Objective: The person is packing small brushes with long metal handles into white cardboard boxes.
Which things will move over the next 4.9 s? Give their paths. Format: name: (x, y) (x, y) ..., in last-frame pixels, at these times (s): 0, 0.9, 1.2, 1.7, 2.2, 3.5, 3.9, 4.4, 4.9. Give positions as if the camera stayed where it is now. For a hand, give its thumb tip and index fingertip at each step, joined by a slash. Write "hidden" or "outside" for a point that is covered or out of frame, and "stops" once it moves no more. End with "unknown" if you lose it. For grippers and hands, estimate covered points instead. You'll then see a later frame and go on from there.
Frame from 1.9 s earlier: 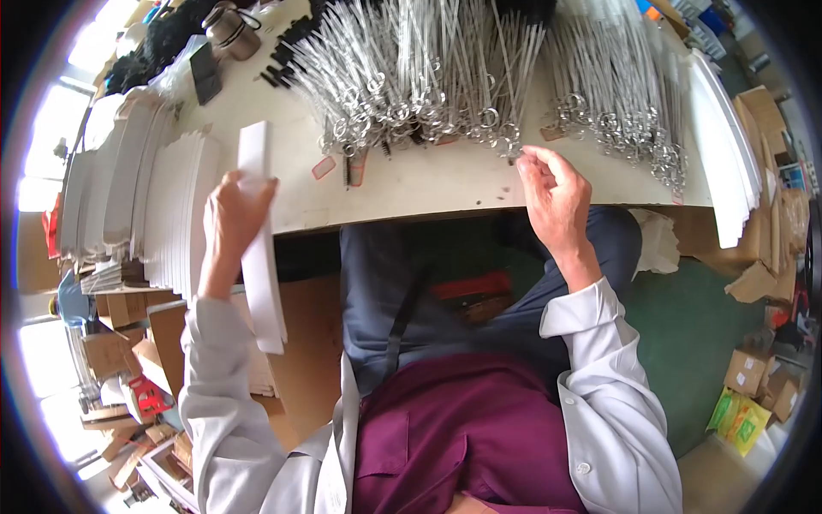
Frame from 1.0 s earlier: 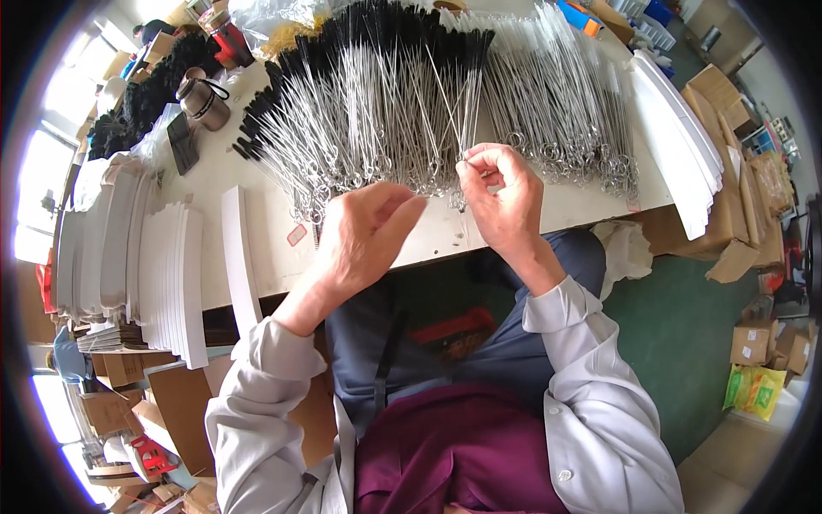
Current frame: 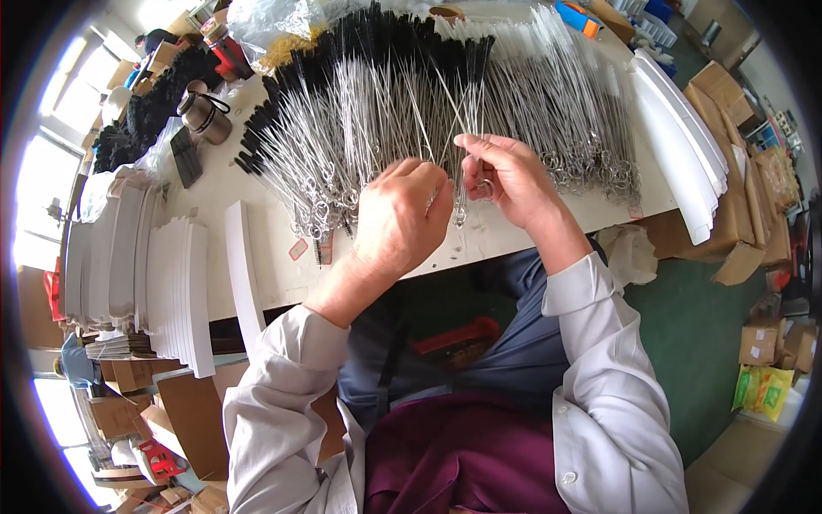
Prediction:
bunch of black-bristled brushes: (469, 128) (480, 132) (475, 135) (522, 191) (593, 178) (552, 215) (584, 197) (590, 190) (573, 180)
left hand: (447, 193)/(442, 184) (461, 191)/(465, 168) (483, 216)/(490, 203) (489, 188)/(494, 142) (503, 232)/(498, 229) (483, 267)/(489, 278) (497, 282)/(494, 292) (515, 262)/(523, 236) (490, 255)/(488, 224)
right hand: (469, 136)/(462, 149) (490, 147)/(467, 165) (484, 151)/(464, 169) (549, 219)/(522, 249) (567, 195)/(545, 201) (530, 233)/(525, 224) (567, 210)/(546, 205) (589, 197)/(566, 192) (570, 195)/(550, 196)

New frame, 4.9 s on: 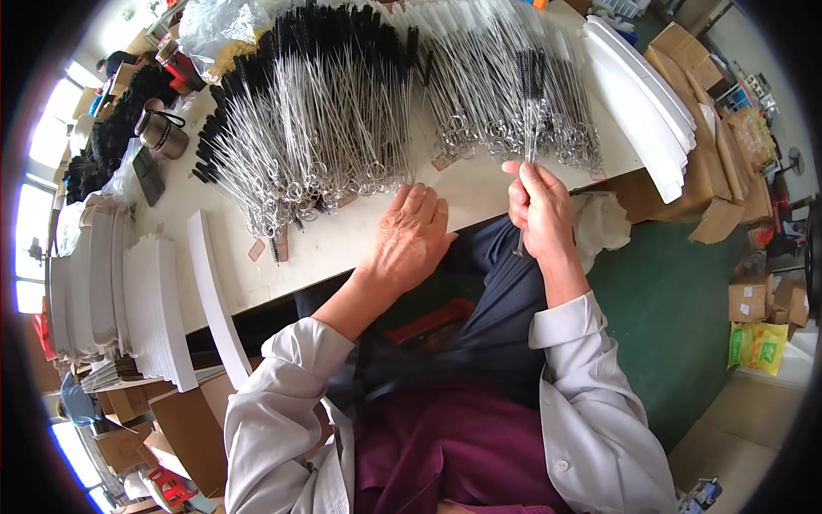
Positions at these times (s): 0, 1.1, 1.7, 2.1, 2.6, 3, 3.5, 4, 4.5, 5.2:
bunch of black-bristled brushes: (529, 148) (516, 132) (476, 92) (467, 96) (478, 96) (478, 98) (490, 87) (399, 185) (411, 214) (414, 218)
bunch of white-bristled brushes: hidden hidden (451, 95) (456, 98) (421, 64) outside (345, 86) (410, 223) (414, 227) (405, 221)
left hand: (449, 233)/(443, 201) (449, 125)/(446, 125) (462, 130)/(462, 123) (464, 138)/(466, 131) (412, 80)/(411, 80) outside (175, 31)/(204, 22) (293, 104)/(289, 115) (295, 130)/(294, 142) (317, 159)/(311, 163)
right hand: (526, 163)/(506, 167) (514, 157)/(496, 169) (469, 97)/(455, 104) (459, 98)/(444, 107) (473, 94)/(459, 105) (473, 95)/(458, 106) (481, 94)/(461, 108) (419, 208)/(399, 235) (437, 236)/(421, 256) (449, 252)/(433, 257)

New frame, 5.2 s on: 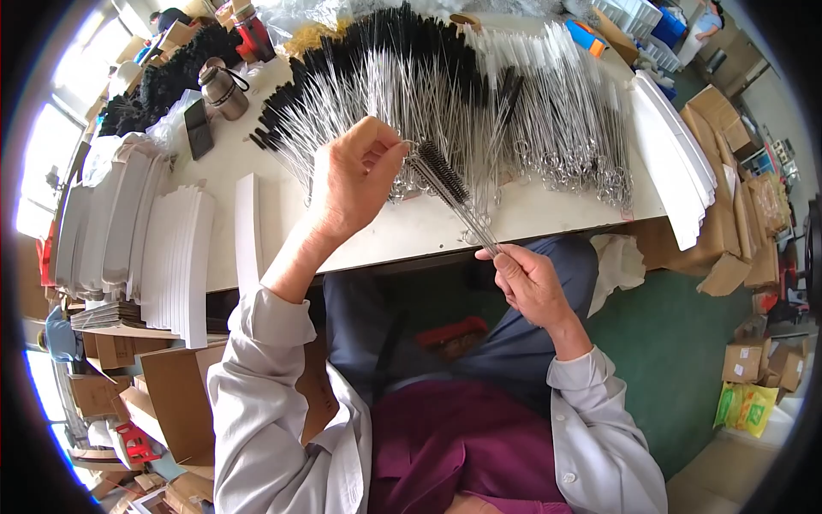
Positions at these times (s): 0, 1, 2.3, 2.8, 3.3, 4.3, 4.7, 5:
long white cardboard box: (248, 242) (248, 242) (232, 262) (226, 245) (238, 254) (305, 251) (333, 256) (351, 263)
bunch of black-bristled brushes: (471, 221) (538, 231) (455, 259) (391, 303) (396, 310) (406, 286) hidden hidden
bunch of white-bristled brushes: (467, 221) (536, 231) (453, 260) (391, 307) (395, 313) (412, 288) hidden hidden
left hand: (401, 148)/(395, 150) (470, 229)/(452, 226) (253, 274)/(247, 269) (248, 223)/(250, 202) (257, 230)/(272, 209) (304, 237)/(323, 236) (343, 251)/(369, 248) (393, 325)/(392, 308)
right hand: (498, 257)/(480, 260) (546, 258)/(528, 268) (477, 290)/(464, 302) (435, 331)/(430, 340) (439, 330)/(438, 353) (430, 292)/(430, 292) (400, 292)/(414, 294) (417, 293)/(434, 290)

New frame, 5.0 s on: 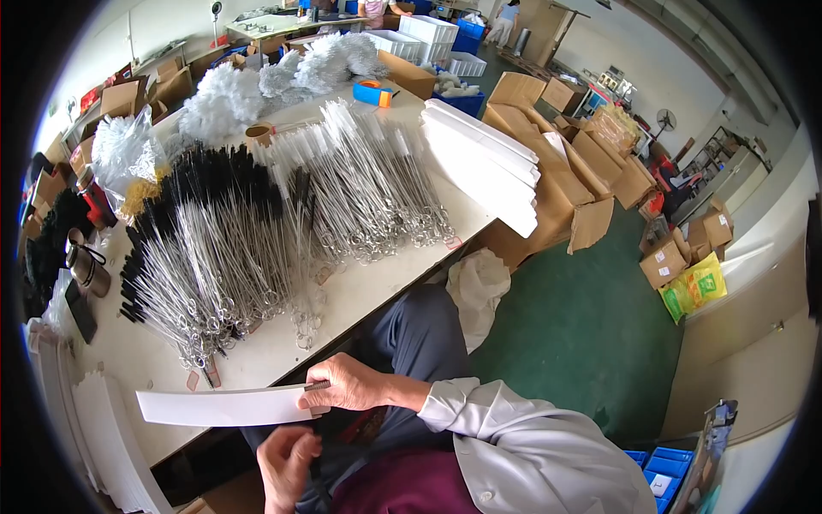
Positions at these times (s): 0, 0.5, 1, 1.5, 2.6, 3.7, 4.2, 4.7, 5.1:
long white cardboard box: (231, 407) (314, 426) (317, 416) (321, 423) (303, 448) (321, 422) (328, 428) (321, 424) (320, 427)
left hand: (296, 442)/(290, 427) (324, 445)/(299, 408) (333, 433)/(304, 411) (335, 438)/(307, 412) (331, 438)/(307, 401) (342, 433)/(305, 401) (353, 436)/(321, 409) (346, 431)/(317, 411) (342, 428)/(314, 411)
right hand: (299, 407)/(316, 397) (313, 409)/(322, 396) (321, 383)/(321, 373) (322, 380)/(325, 390) (336, 391)/(333, 387) (332, 414)/(320, 408) (346, 420)/(328, 421) (338, 414)/(325, 397) (328, 418)/(321, 407)

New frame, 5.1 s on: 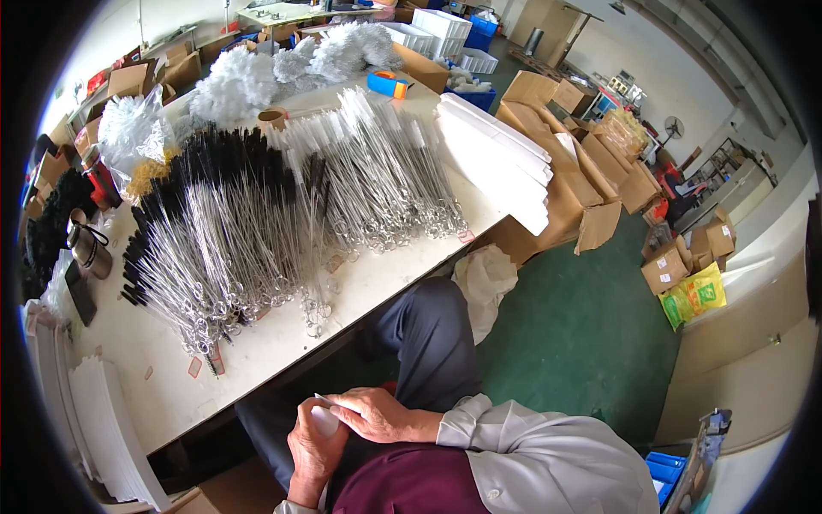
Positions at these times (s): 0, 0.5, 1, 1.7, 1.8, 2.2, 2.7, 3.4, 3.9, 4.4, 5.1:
long white cardboard box: (324, 419) (322, 425) (340, 418) (333, 418) (327, 419) (317, 457) (125, 423) stops
left hand: (346, 420)/(319, 402) (343, 423)/(308, 402) (354, 420)/(327, 403) (346, 420)/(317, 403) (342, 420)/(317, 407) (325, 452)/(311, 440) (134, 415)/(127, 414) (166, 477)/(153, 504) (147, 464)/(139, 474) (218, 450)/(213, 449) (306, 330)/(300, 330)
right hand: (333, 410)/(326, 398) (327, 412)/(325, 407) (336, 398)/(343, 403) (333, 425)/(318, 398) (332, 424)/(314, 399) (324, 392)/(311, 374) (308, 400)/(306, 400) (317, 416)/(316, 419) (319, 419)/(318, 419) (372, 314)/(372, 305) (332, 315)/(328, 306)

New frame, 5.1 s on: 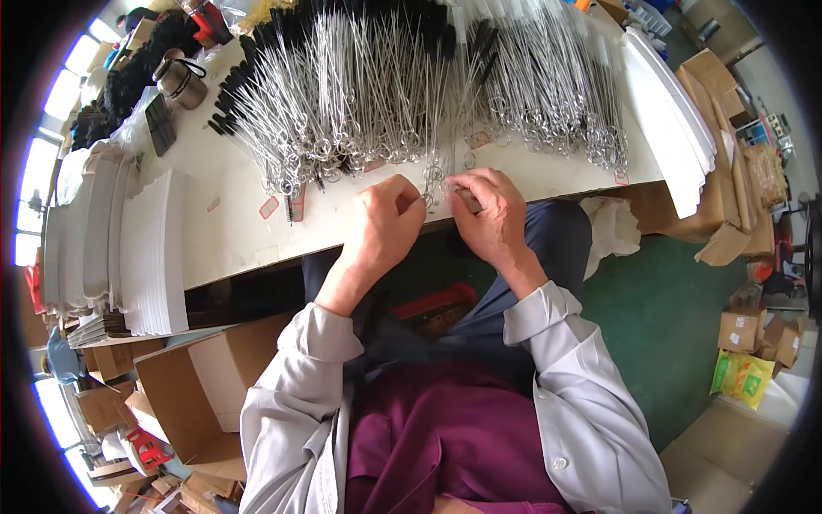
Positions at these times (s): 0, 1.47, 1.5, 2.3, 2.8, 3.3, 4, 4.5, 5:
flat white cardboard box: hidden hidden hidden (672, 105) (693, 117) (386, 218) (362, 231) (348, 262) (365, 274)
single brush with looped metal handle: (432, 141) (414, 149) (415, 147) (414, 137) stops
left hand: (417, 201)/(410, 199) (366, 208)/(366, 196) (365, 207)/(365, 197) (361, 201)/(362, 200) (362, 205)/(361, 200) (434, 245)/(456, 179) (405, 241)/(412, 184) (400, 258)/(405, 205) (411, 281)/(419, 231)
right hand: (454, 195)/(454, 183) (667, 190)/(680, 170) (666, 189)/(680, 169) (669, 191)/(687, 170) (683, 186)/(707, 175) (485, 257)/(480, 198) (464, 236)/(485, 193) (453, 238)/(458, 220) (470, 244)/(455, 256)

